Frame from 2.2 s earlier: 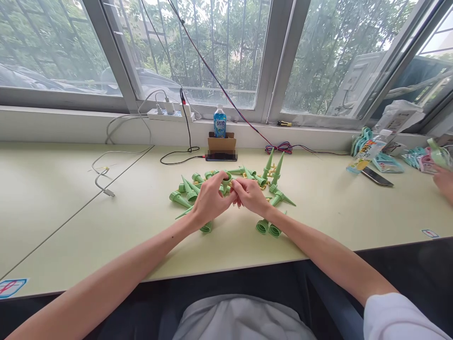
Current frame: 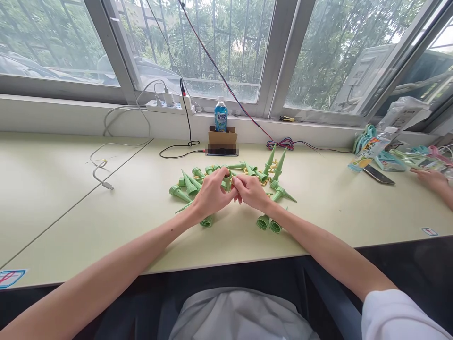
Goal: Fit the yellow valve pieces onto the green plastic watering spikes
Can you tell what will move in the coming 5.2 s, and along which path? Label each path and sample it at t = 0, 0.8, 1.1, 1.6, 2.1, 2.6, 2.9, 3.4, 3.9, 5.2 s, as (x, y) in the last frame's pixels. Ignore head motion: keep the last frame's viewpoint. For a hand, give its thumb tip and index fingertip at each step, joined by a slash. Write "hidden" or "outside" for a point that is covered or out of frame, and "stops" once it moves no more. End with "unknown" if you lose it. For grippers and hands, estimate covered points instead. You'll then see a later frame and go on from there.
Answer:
green plastic watering spike: (227, 180) (228, 181) (228, 180) (227, 179) (227, 174) (226, 173) (225, 172) (229, 170) (232, 168) (234, 166)
left hand: (235, 186)/(230, 182) (236, 186)/(230, 182) (236, 186)/(230, 182) (236, 185)/(230, 182) (237, 182)/(234, 176) (227, 166)/(224, 166) (225, 162)/(225, 171) (231, 168)/(227, 177) (233, 171)/(234, 172) (235, 174)/(237, 168)
right hand: (232, 177)/(238, 193) (233, 178)/(237, 193) (232, 178)/(237, 194) (232, 177)/(236, 192) (233, 172)/(235, 187) (235, 172)/(236, 185) (234, 174)/(235, 187) (234, 174)/(236, 186) (237, 172)/(237, 182) (237, 171)/(240, 183)

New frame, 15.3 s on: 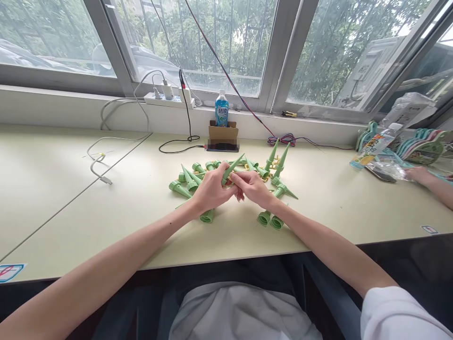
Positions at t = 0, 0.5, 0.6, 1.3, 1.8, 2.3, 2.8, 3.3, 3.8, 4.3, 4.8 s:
right hand: (231, 175)/(230, 190) (231, 177)/(233, 192) (231, 177)/(233, 193) (230, 179)/(232, 193) (232, 178)/(234, 190) (228, 188)/(229, 193) (230, 182)/(231, 192) stops

